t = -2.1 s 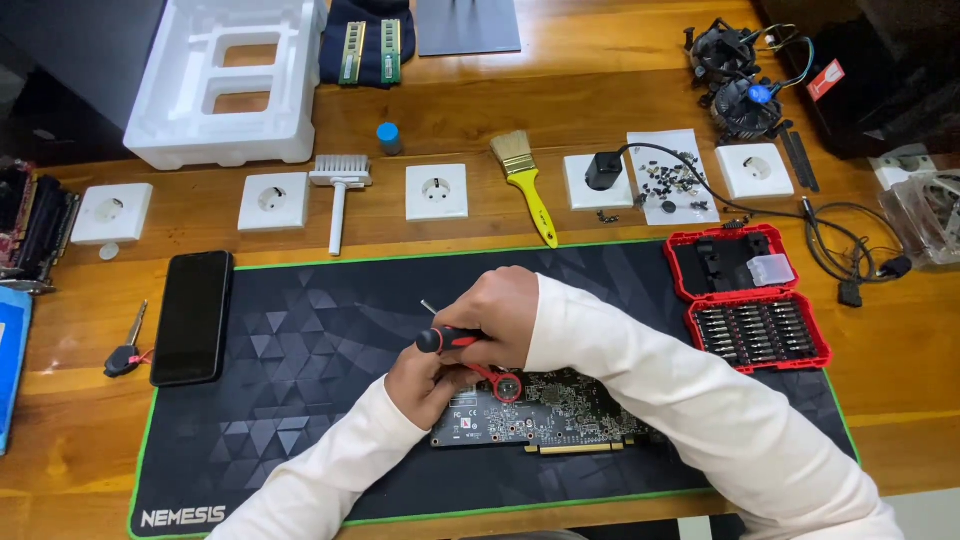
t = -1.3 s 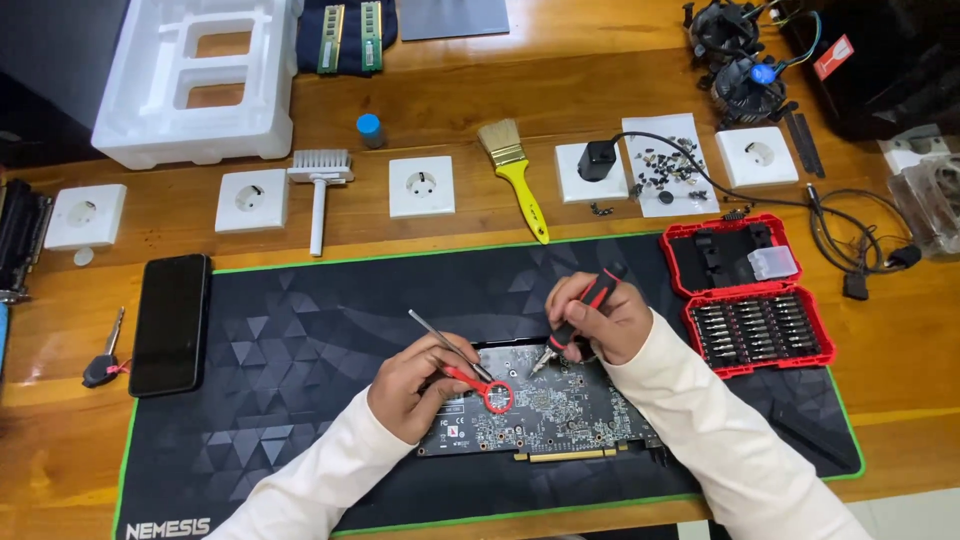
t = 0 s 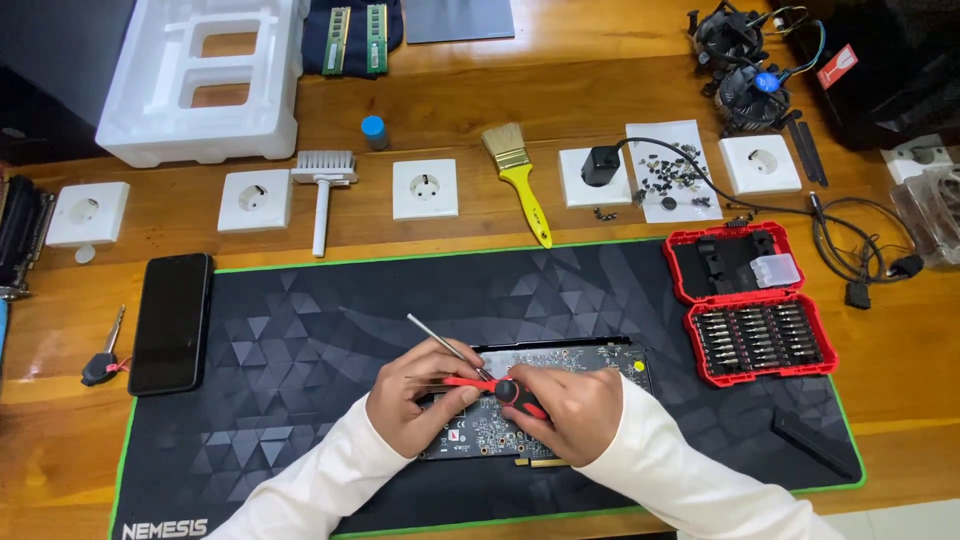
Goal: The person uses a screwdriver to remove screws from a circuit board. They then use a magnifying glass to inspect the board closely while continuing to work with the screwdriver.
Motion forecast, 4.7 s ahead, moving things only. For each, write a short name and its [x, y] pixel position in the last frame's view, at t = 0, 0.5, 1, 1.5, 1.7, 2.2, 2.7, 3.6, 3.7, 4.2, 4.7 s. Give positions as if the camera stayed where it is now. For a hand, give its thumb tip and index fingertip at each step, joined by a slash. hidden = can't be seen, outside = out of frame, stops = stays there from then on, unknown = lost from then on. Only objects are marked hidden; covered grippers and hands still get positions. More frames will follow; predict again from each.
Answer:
red and black screwdriver: [518, 397] [594, 328] [579, 325] [567, 372] [554, 380] [547, 387] [554, 379] [563, 344] [562, 345] [464, 333] [468, 316]
right hand: [503, 409]/[511, 378] [567, 320]/[567, 336] [572, 305]/[563, 327] [530, 367]/[533, 371] [519, 389]/[522, 388] [521, 401]/[518, 397] [518, 389]/[527, 390] [541, 351]/[549, 353] [538, 352]/[546, 356] [435, 349]/[460, 335] [443, 332]/[458, 329]

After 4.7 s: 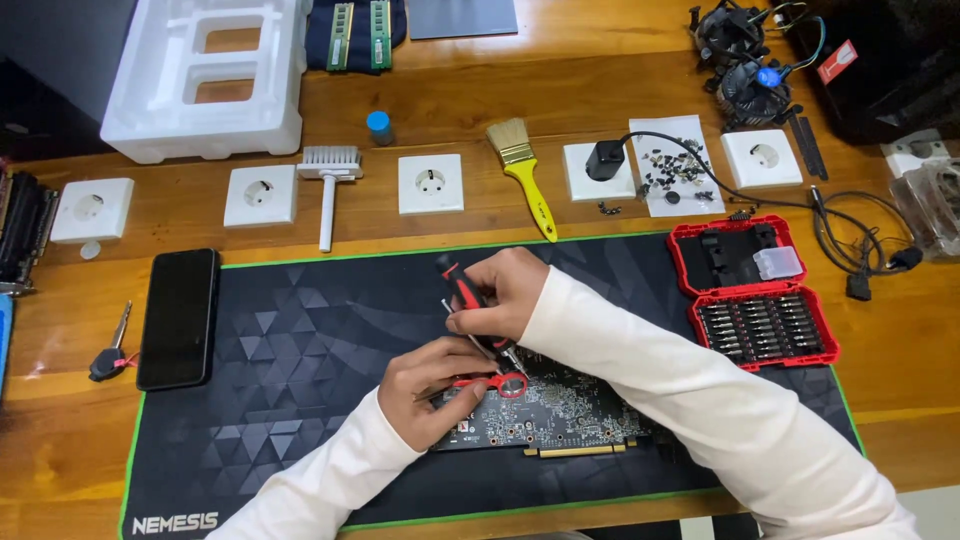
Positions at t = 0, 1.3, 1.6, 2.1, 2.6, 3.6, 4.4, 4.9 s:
red and black screwdriver: [477, 307] [490, 305] [480, 316] [562, 319] [578, 327] [569, 336] stops
thin metal probe: [471, 336] [479, 337] [471, 346] [465, 350] [464, 345] [457, 343] stops
left hand: [483, 383]/[494, 367] [486, 393]/[487, 382] [488, 392]/[489, 381] [486, 391]/[483, 387] [486, 387]/[484, 387] [486, 386]/[488, 379] [488, 390]/[481, 385] [488, 393]/[483, 387]
right hand: [452, 324]/[467, 321] [458, 318]/[473, 315] [449, 330]/[463, 327] [536, 315]/[541, 321] [562, 328]/[560, 333] [554, 348]/[560, 350] [550, 349]/[547, 341] [549, 349]/[546, 339]

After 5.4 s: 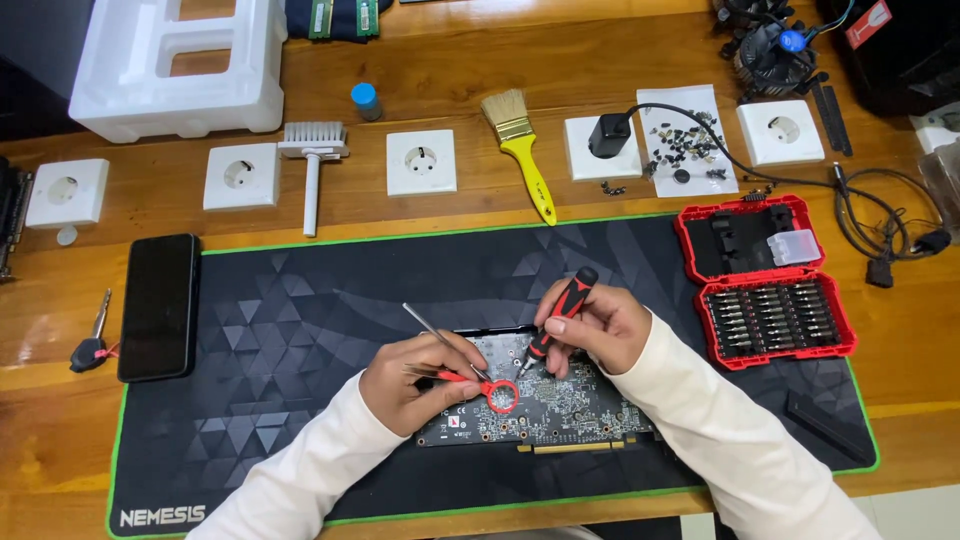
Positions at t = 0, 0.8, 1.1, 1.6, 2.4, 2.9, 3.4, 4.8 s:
red and black screwdriver: [557, 320] [555, 321] [552, 323] [551, 325] [567, 319] [417, 316] [450, 296] [554, 326]
thin metal probe: [446, 342] [447, 342] [448, 346] [444, 347] [438, 355] [435, 360] [454, 344] [452, 339]
right hand: [548, 327]/[537, 321] [545, 332]/[536, 323] [543, 333]/[535, 315] [541, 337]/[535, 317] [543, 311]/[543, 310] [405, 339]/[430, 324] [426, 315]/[441, 309] [545, 319]/[543, 332]

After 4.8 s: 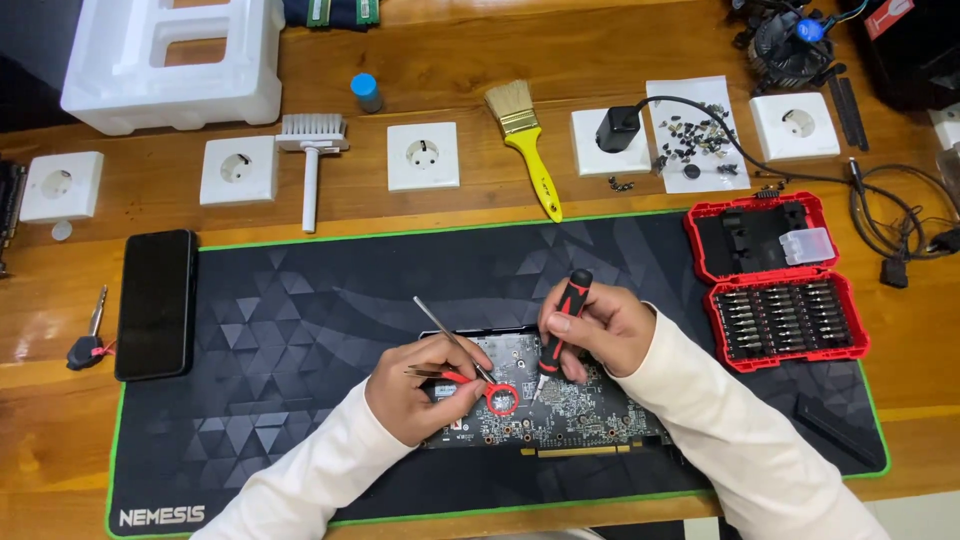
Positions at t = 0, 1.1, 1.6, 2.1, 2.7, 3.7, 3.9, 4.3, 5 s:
right hand: [551, 321]/[548, 333] [548, 315]/[547, 304] [547, 314]/[546, 303] [546, 319]/[545, 307] stops

